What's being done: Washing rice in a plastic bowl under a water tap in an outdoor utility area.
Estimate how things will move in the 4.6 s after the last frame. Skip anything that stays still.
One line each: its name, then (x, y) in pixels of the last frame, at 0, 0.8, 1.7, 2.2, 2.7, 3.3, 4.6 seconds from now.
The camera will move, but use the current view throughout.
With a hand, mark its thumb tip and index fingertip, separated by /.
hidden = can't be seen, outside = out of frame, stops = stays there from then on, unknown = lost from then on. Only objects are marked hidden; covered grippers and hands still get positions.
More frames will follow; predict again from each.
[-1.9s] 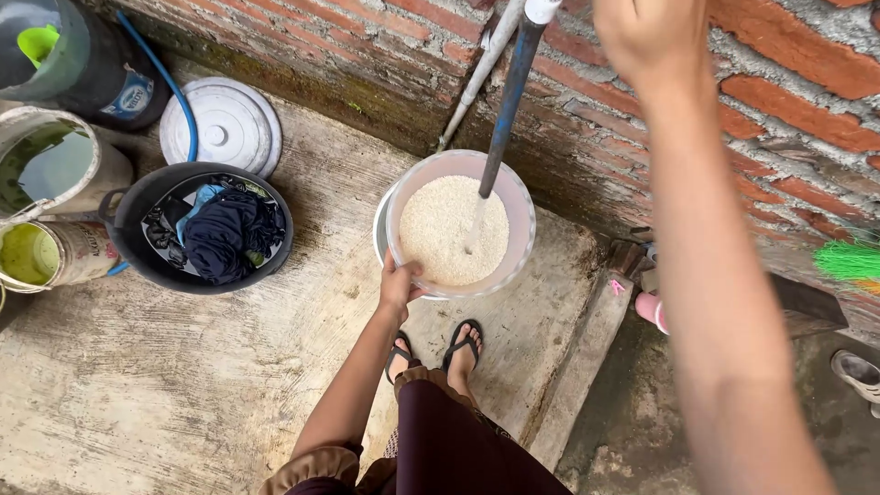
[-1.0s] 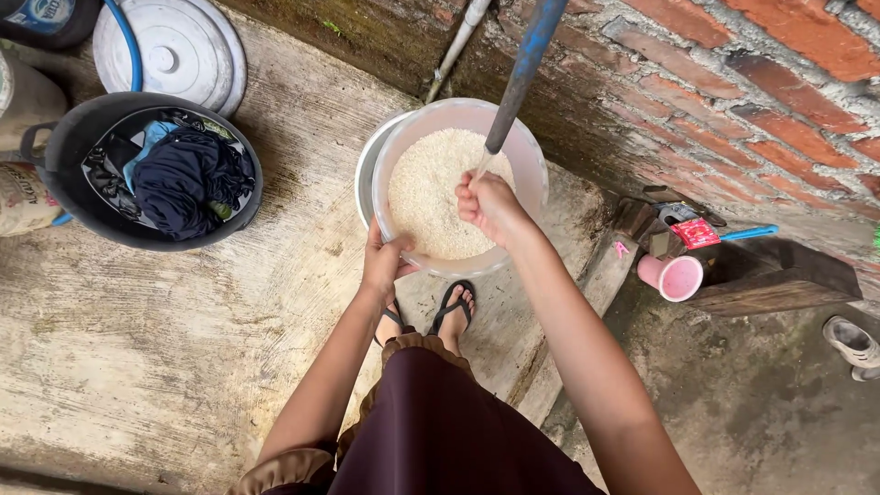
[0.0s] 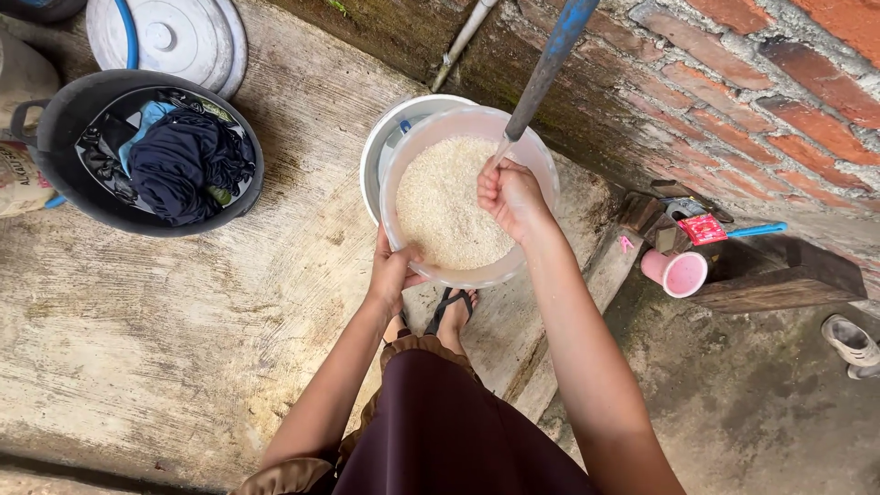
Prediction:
translucent plastic bowl of rice: (469, 197) (469, 200) (458, 199) (449, 194) (459, 194) (471, 197) (461, 191)
left hand: (416, 257)/(390, 215) (412, 256)/(395, 216) (400, 261)/(392, 224) (394, 258)/(388, 225) (402, 254)/(395, 220) (408, 257)/(396, 211) (398, 253)/(388, 208)
right hand: (488, 176)/(496, 175) (413, 225)/(410, 201) (490, 201)/(481, 187) (473, 224)/(473, 216) (425, 242)/(404, 228) (422, 217)/(410, 174) (402, 199)/(413, 152)

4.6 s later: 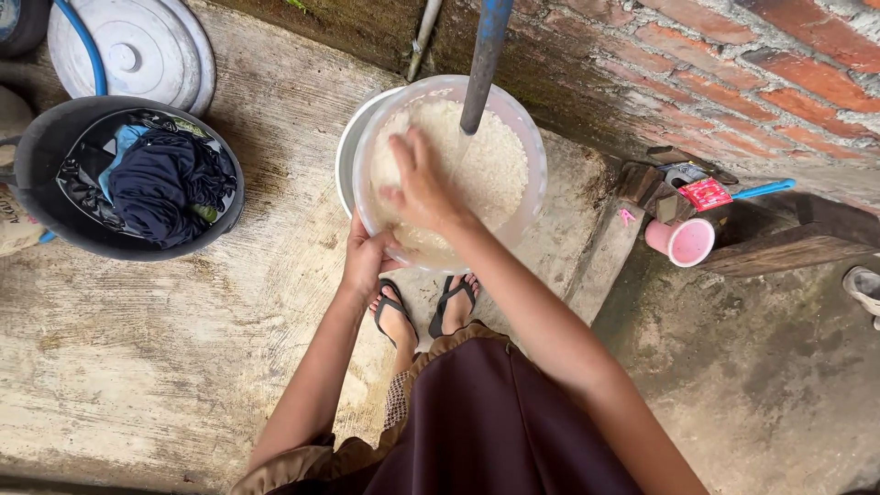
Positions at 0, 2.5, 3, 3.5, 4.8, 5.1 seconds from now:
translucent plastic bowl of rice: (450, 172) (443, 182) (449, 186) (448, 187) (398, 221) (389, 224)
left hand: (391, 241)/(377, 197) (391, 249)/(364, 197) (395, 251)/(366, 194) (394, 253)/(375, 202) (347, 283)/(322, 250) (345, 286)/(324, 256)

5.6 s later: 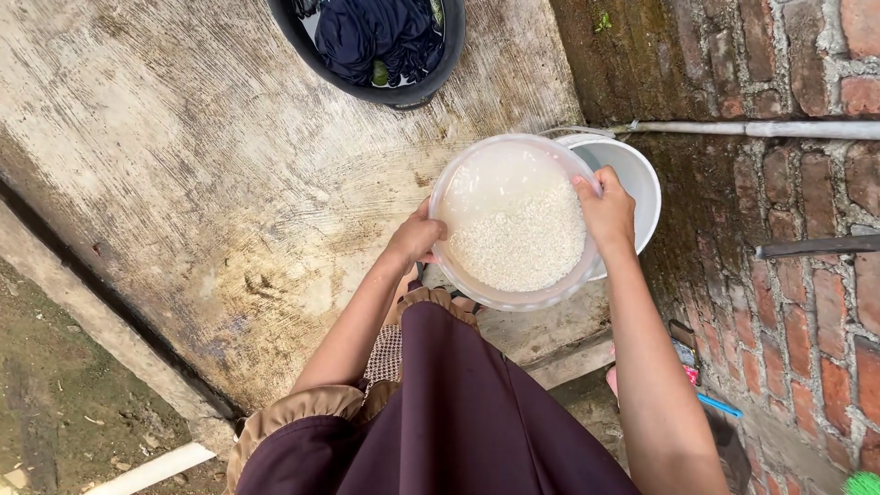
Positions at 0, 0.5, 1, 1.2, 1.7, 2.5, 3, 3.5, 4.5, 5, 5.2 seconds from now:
translucent plastic bowl of rice: (516, 221) (513, 220) (513, 221) (513, 227) (539, 258) (677, 374) (634, 399) (563, 381) (484, 405) (473, 410) (469, 405)
left hand: (444, 233)/(443, 194) (442, 235)/(440, 196) (441, 234)/(441, 194) (441, 233)/(442, 189) (473, 230)/(492, 188) (607, 358)/(627, 289) (555, 408)/(574, 321) (455, 386)/(457, 328) (378, 407)/(368, 371) (378, 411)/(360, 370) (374, 407)/(357, 368)
right hand: (576, 180)/(589, 189) (573, 176)/(589, 184) (574, 185)/(589, 195) (580, 199)/(592, 212) (614, 264)/(615, 276) (786, 366)/(777, 373) (738, 366)/(732, 375) (678, 331)/(690, 348) (573, 366)/(578, 363) (572, 356)/(570, 371) (570, 349)/(565, 365)

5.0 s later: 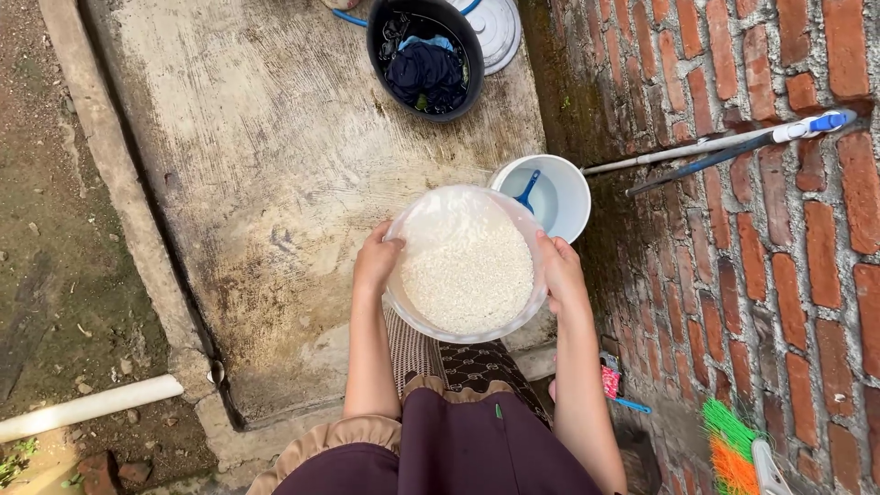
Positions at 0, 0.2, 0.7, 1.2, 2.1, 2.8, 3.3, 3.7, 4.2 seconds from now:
translucent plastic bowl of rice: (465, 264) (462, 262) (460, 262) (458, 262) (459, 262) (462, 253) (510, 244) (554, 239) (553, 211)
left hand: (402, 243)/(394, 223) (399, 241)/(392, 222) (398, 239)/(392, 222) (393, 246)/(392, 226) (393, 247)/(389, 227) (396, 235)/(389, 214) (460, 195)/(461, 178) (527, 181)/(543, 158) (536, 157)/(544, 143)
right hand: (539, 235)/(536, 250) (540, 232)/(533, 248) (537, 229)/(531, 243) (535, 229)/(528, 241) (536, 230)/(527, 240) (537, 227)/(532, 236) (571, 267)/(580, 273) (592, 287)/(599, 294) (587, 254)/(586, 262)

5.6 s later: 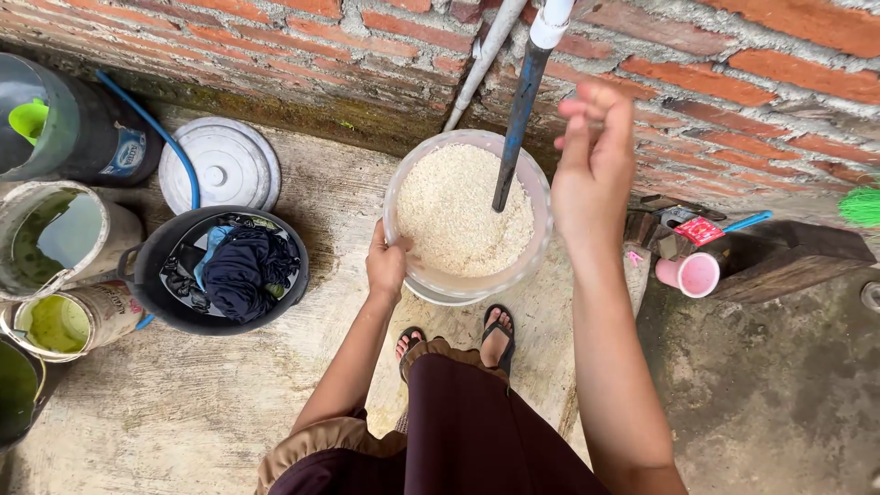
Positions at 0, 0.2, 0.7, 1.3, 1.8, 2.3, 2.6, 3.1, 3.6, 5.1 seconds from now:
translucent plastic bowl of rice: (467, 214) (471, 214) (483, 222) (482, 228) (479, 240) (466, 231) (481, 238) stops
left hand: (404, 244)/(396, 217) (412, 244)/(400, 213) (423, 253)/(416, 225) (416, 259)/(410, 229) (418, 250)/(411, 237) (403, 245)/(397, 231) (414, 247)/(408, 234) (408, 272)/(397, 227) stops
right hand: (580, 116)/(580, 94) (567, 25)/outside outside (659, 44)/(643, 29) (474, 198)/(471, 203) (481, 265)/(470, 252) (443, 230)/(442, 195) (484, 218)/(476, 195) (482, 245)/(479, 224) (433, 241)/(435, 211)

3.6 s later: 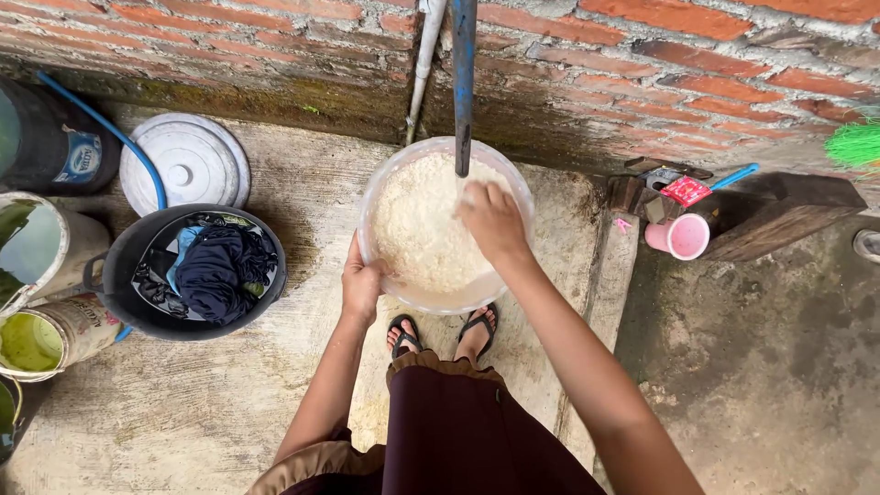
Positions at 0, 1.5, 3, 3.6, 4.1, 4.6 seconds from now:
right hand: (464, 230)/(459, 208) (410, 232)/(410, 200) (418, 254)/(395, 214) (419, 222)/(410, 183) (456, 252)/(454, 250) (420, 248)/(407, 195)

